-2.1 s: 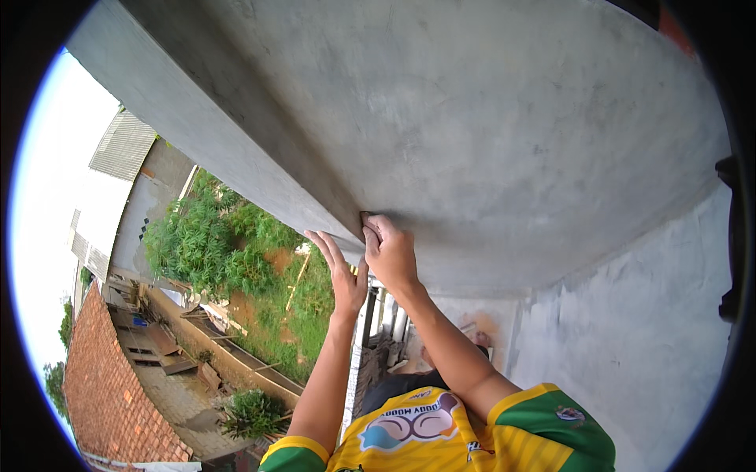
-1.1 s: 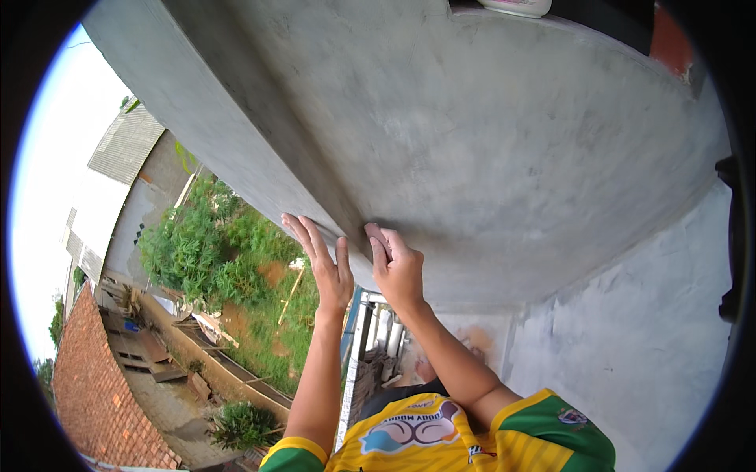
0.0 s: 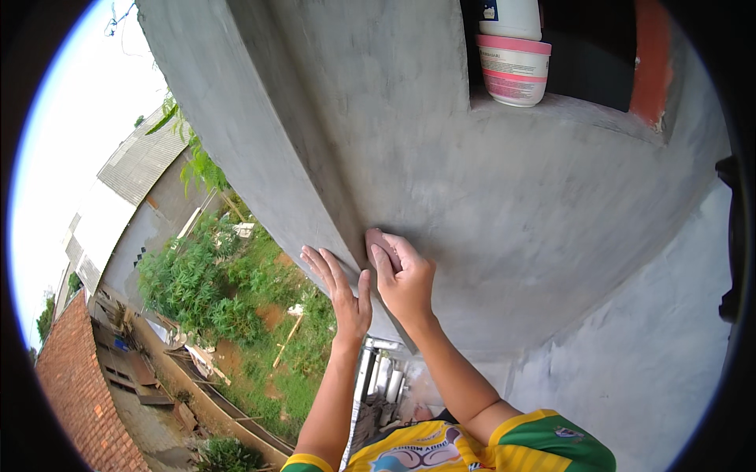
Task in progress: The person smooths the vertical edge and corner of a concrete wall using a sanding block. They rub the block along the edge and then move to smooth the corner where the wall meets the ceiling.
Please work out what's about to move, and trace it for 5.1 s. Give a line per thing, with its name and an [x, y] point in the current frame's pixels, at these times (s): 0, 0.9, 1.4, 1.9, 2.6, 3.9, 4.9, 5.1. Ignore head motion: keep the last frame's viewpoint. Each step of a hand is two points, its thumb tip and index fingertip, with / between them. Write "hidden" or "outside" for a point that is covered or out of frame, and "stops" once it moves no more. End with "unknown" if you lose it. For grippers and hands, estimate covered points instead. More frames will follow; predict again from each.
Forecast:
folded reddish-brown sandpaper: [380, 245] [355, 224] [346, 218] [446, 358] [529, 366] [545, 337] stops
left hand: [364, 272]/[320, 246] [361, 275]/[323, 248] [364, 278]/[321, 251] [435, 344]/[436, 330] [525, 362]/[529, 363] [547, 337]/[547, 334] stops
right hand: [375, 243]/[373, 233] [351, 225]/[355, 217] [346, 241]/[345, 228] [443, 350]/[441, 339] [526, 370]/[521, 370] [533, 411]/[533, 409] [549, 360]/[551, 356] [550, 361]/[551, 358]

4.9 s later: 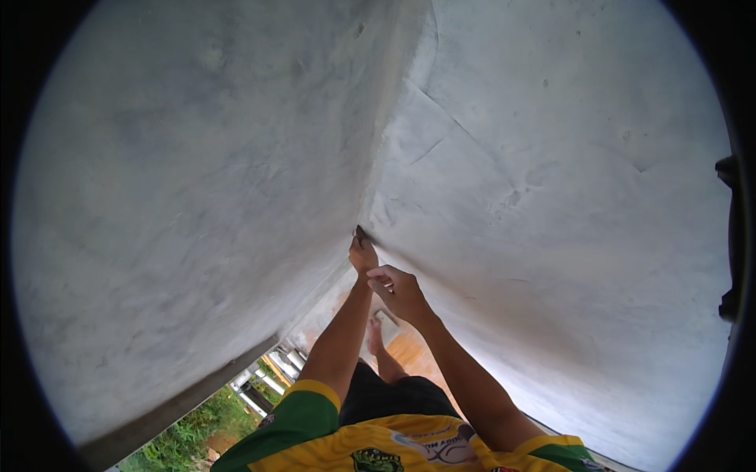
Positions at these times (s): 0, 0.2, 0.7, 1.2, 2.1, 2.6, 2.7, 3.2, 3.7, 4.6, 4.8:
folded reddish-brown sandpaper: [360, 235] [360, 235] [359, 236] [361, 232] [360, 218] [361, 226] [361, 220] [361, 218] [362, 208] [367, 184] [368, 184]
left hand: [362, 235]/[360, 233] [362, 233]/[361, 229] [359, 233]/[359, 227] [360, 233]/[361, 224] [362, 228]/[360, 212] [359, 229]/[357, 218] [361, 223]/[357, 211] [358, 222]/[356, 208] [362, 216]/[360, 202] [372, 196]/[370, 180] [367, 196]/[363, 186]
right hand: [371, 283]/[371, 274] [373, 284]/[374, 275] [372, 296]/[373, 289] [373, 295]/[372, 289] [380, 301]/[378, 296] [379, 307]/[379, 304] [378, 308]/[377, 305] [376, 312]/[375, 309] [376, 311]/[375, 308] [372, 310]/[374, 306] [374, 297]/[374, 291]

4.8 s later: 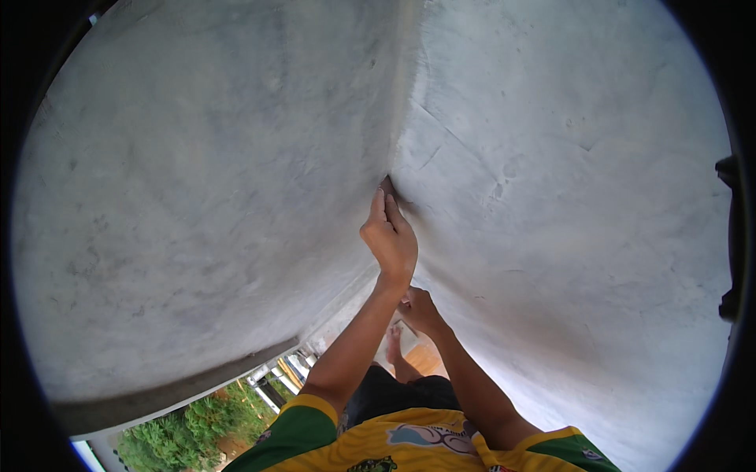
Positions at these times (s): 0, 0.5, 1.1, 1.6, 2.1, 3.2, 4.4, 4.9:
folded reddish-brown sandpaper: [389, 190] [379, 178] [387, 175] [394, 159] [387, 164] [379, 117] [375, 244] [368, 218]
left hand: [387, 200]/[384, 192] [379, 186]/[372, 172] [395, 199]/[386, 171] [398, 182]/[386, 153] [393, 188]/[388, 166] [394, 137]/[387, 110] [383, 254]/[382, 230] [366, 232]/[352, 209]
right hand: [392, 298]/[392, 294] [388, 235]/[382, 224] [402, 217]/[388, 212] [398, 242]/[396, 251] [399, 244]/[392, 246] [397, 240]/[391, 238] [391, 256]/[397, 236] [379, 235]/[390, 214]

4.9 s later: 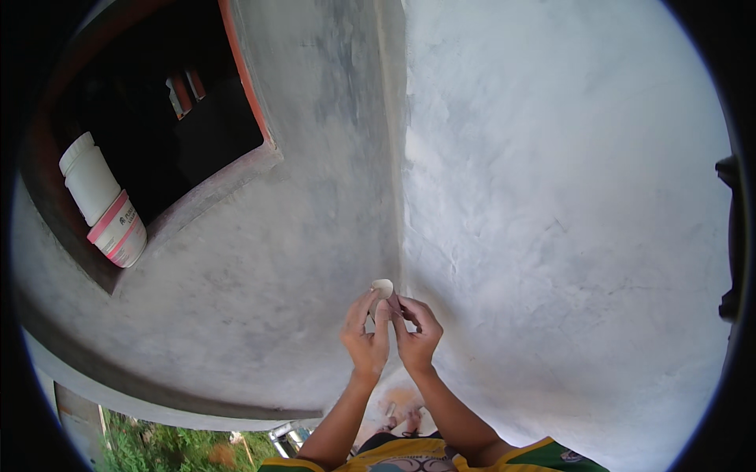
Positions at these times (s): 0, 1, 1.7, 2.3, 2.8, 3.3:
folded reddish-brown sandpaper: [386, 297] [396, 242] [377, 337] [353, 357] [340, 359] [354, 367]
left hand: [384, 306]/[376, 290] [395, 255]/[399, 240] [373, 333]/[367, 326] [339, 356]/[332, 345] [327, 360]/[327, 353] [345, 365]/[344, 356]
right hand: [394, 310]/[401, 296] [412, 299]/[412, 290] [384, 343]/[385, 343] [396, 338]/[380, 327] [379, 356]/[371, 345] [370, 363]/[365, 353]

